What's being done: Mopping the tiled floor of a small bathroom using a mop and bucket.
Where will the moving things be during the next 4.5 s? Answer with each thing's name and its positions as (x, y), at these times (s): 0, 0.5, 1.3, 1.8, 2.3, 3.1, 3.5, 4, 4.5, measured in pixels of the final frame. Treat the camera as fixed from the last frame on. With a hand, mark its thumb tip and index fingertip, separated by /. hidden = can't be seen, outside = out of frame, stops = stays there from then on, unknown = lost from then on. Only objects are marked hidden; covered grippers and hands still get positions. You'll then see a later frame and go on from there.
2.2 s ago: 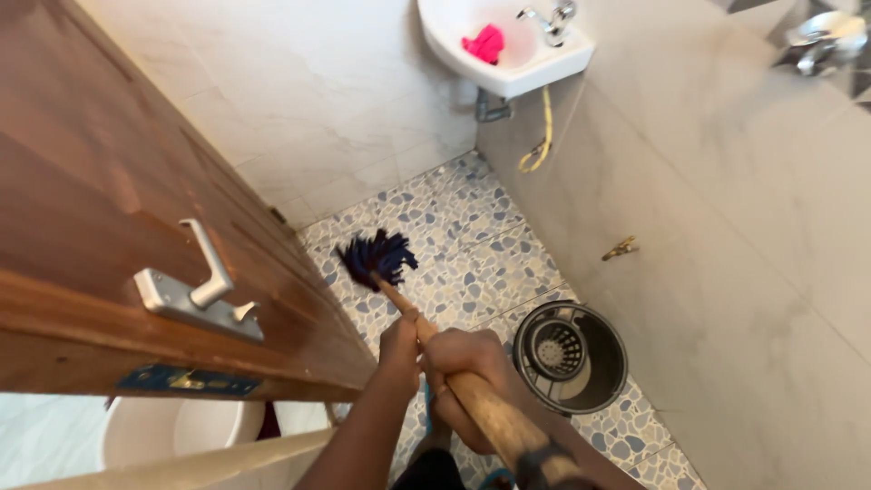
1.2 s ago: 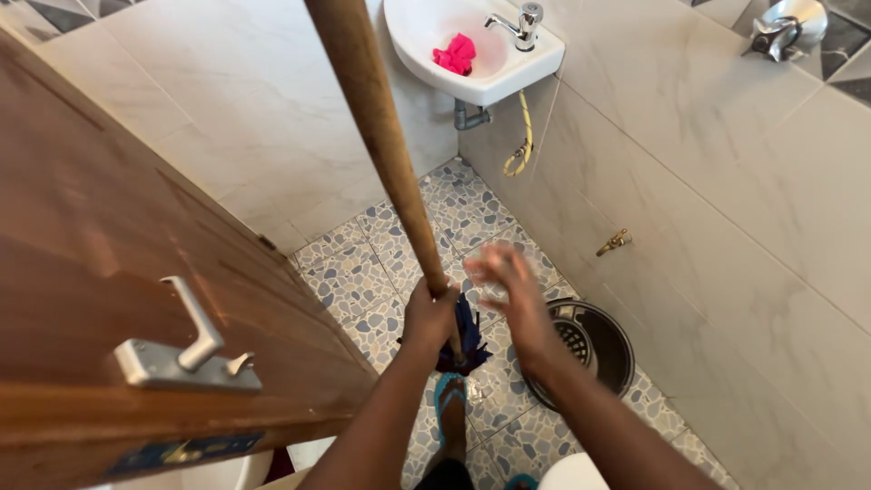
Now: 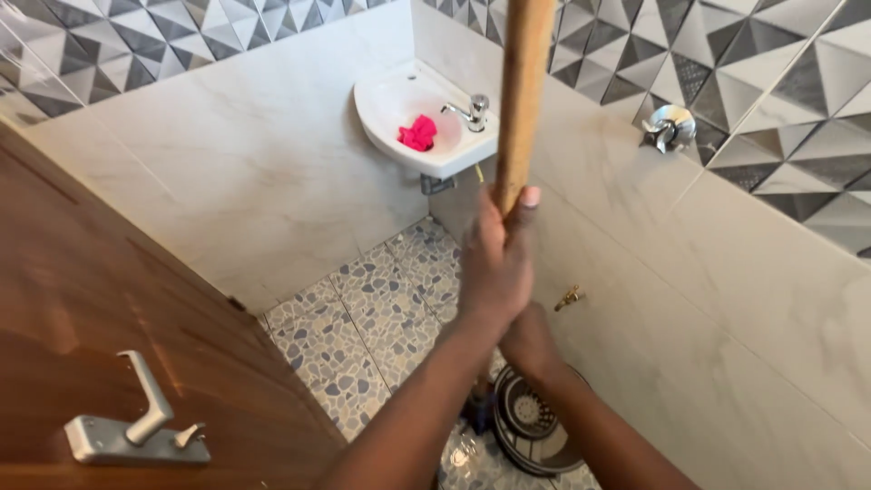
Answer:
wooden-handled mop with dark blue strings: (504, 238) (548, 245) (618, 255) (601, 260) (600, 263) (576, 278) (595, 279) (607, 275) (608, 286)
left hand: (531, 191)/(510, 197) (606, 139)/(591, 147) (613, 265)/(608, 248) (609, 275)/(589, 272) (601, 282)/(596, 270) (578, 305)/(571, 285) (604, 304)/(582, 288) (608, 301)/(606, 286) (611, 306)/(605, 293)
right hand: (489, 312)/(489, 299) (545, 234)/(543, 192) (620, 167)/(634, 159) (602, 196)/(602, 183) (589, 210)/(598, 211) (570, 242)/(574, 243) (580, 241)/(593, 248) (609, 271)/(606, 238) (606, 287)/(620, 260)

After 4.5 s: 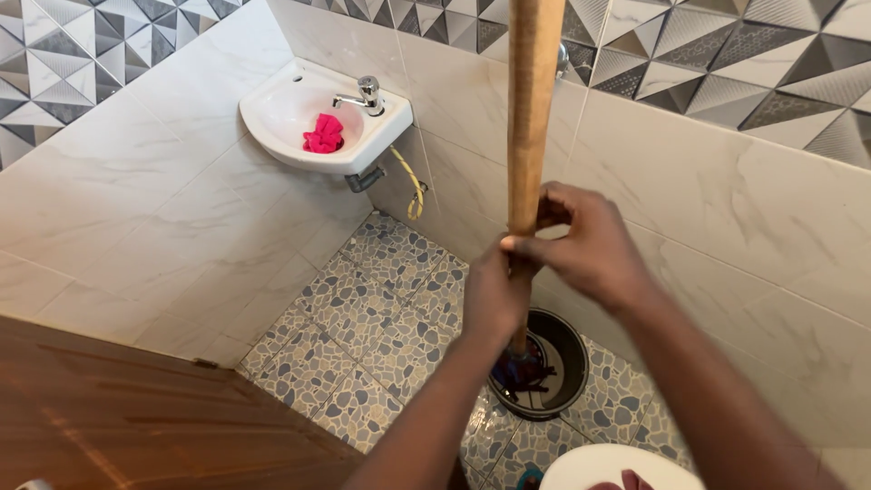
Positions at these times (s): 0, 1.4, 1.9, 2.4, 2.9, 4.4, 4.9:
wooden-handled mop with dark blue strings: (521, 238) (519, 226) (535, 222) (544, 155) (531, 141) (588, 157) (593, 133)
left hand: (533, 255)/(526, 244) (545, 257)/(541, 259) (567, 251)/(543, 250) (577, 166)/(561, 195) (550, 188)/(548, 195) (606, 198)/(583, 214) (619, 197)/(615, 190)
right hand: (513, 243)/(522, 212) (458, 180)/(493, 220) (504, 155)/(547, 173) (508, 14)/(532, 49) (490, 29)/(516, 62) (569, 24)/(607, 68) outside/(614, 24)

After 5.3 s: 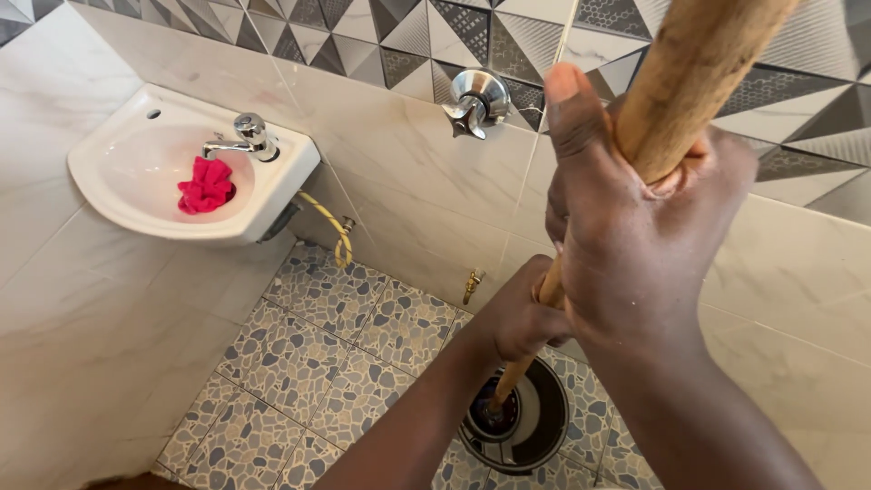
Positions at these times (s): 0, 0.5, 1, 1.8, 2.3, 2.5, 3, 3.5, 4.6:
wooden-handled mop with dark blue strings: (553, 286) (516, 427) outside outside outside outside (276, 488) outside outside
left hand: (581, 327)/(582, 317) (558, 396)/(558, 382) (501, 432)/(492, 413) (334, 467)/(363, 454) (459, 456)/(466, 448) (449, 444)/(457, 437) (288, 449)/(306, 444) outside outside
right hand: (561, 82)/(585, 175) (443, 393)/(482, 436) outside outside outside outside outside outside outside

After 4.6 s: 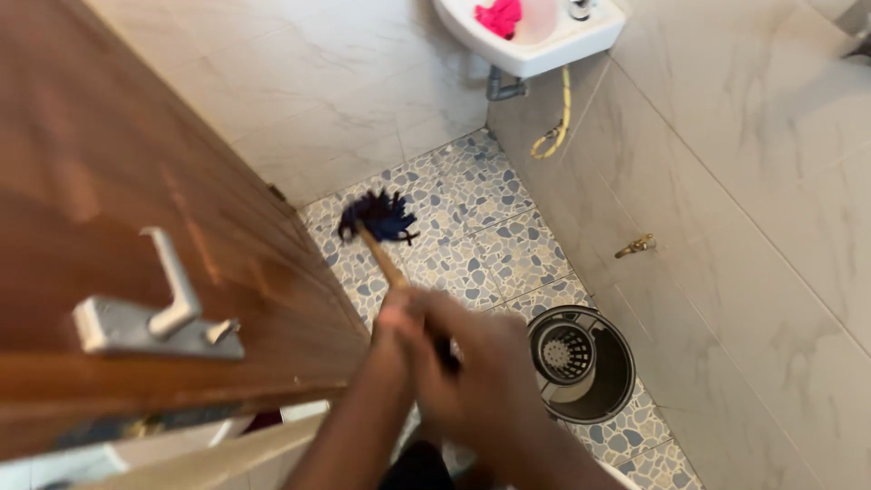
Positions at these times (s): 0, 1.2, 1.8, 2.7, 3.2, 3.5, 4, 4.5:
wooden-handled mop with dark blue strings: (399, 283) (537, 269) (568, 289) (503, 340) (420, 322) (386, 323) (419, 323) (591, 352)
left hand: (420, 287)/(437, 303) (565, 270)/(572, 290) (518, 302)/(544, 292) (499, 334)/(499, 319) (419, 294)/(430, 293) (396, 316)/(390, 315) (436, 341)/(441, 352) (579, 297)/(574, 306)
right hand: (391, 320)/(400, 311) (561, 311)/(573, 384) (480, 332)/(488, 376) (385, 429)/(428, 454) (300, 463)/(340, 455) (322, 449)/(371, 463) outside (518, 430)/(525, 447)

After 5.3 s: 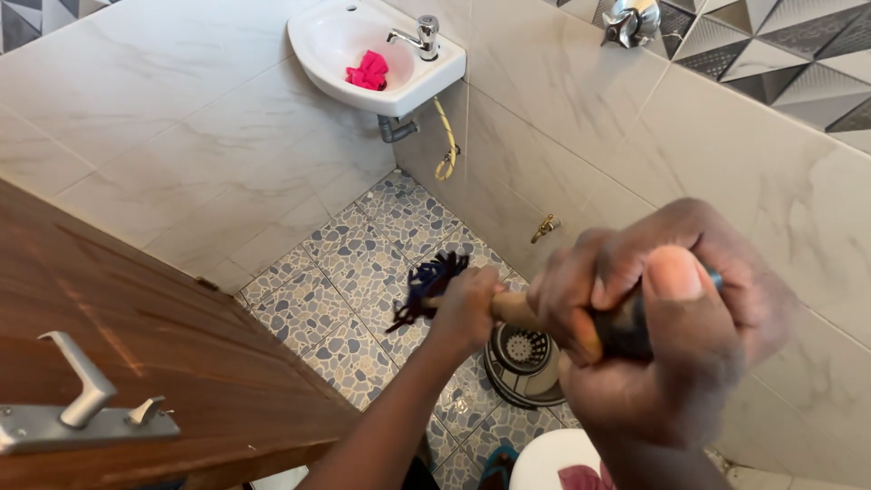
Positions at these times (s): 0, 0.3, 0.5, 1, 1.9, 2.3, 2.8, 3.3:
wooden-handled mop with dark blue strings: (501, 306) (445, 320) (419, 331) (425, 305) (340, 173) (285, 164) (284, 179) (281, 198)
left hand: (509, 310)/(501, 293) (447, 325)/(440, 308) (423, 339)/(416, 321) (431, 304)/(425, 307) (344, 177)/(365, 198) (303, 205)/(315, 210) (299, 233)/(299, 233) (296, 261)/(296, 260)
right hand: (681, 246)/(630, 307) (606, 228)/(568, 267) (519, 242)/(502, 279) (571, 221)/(493, 236) (315, 82)/(326, 97) (209, 50)/(229, 60) (214, 86)/(230, 85) (216, 90)/(229, 97)

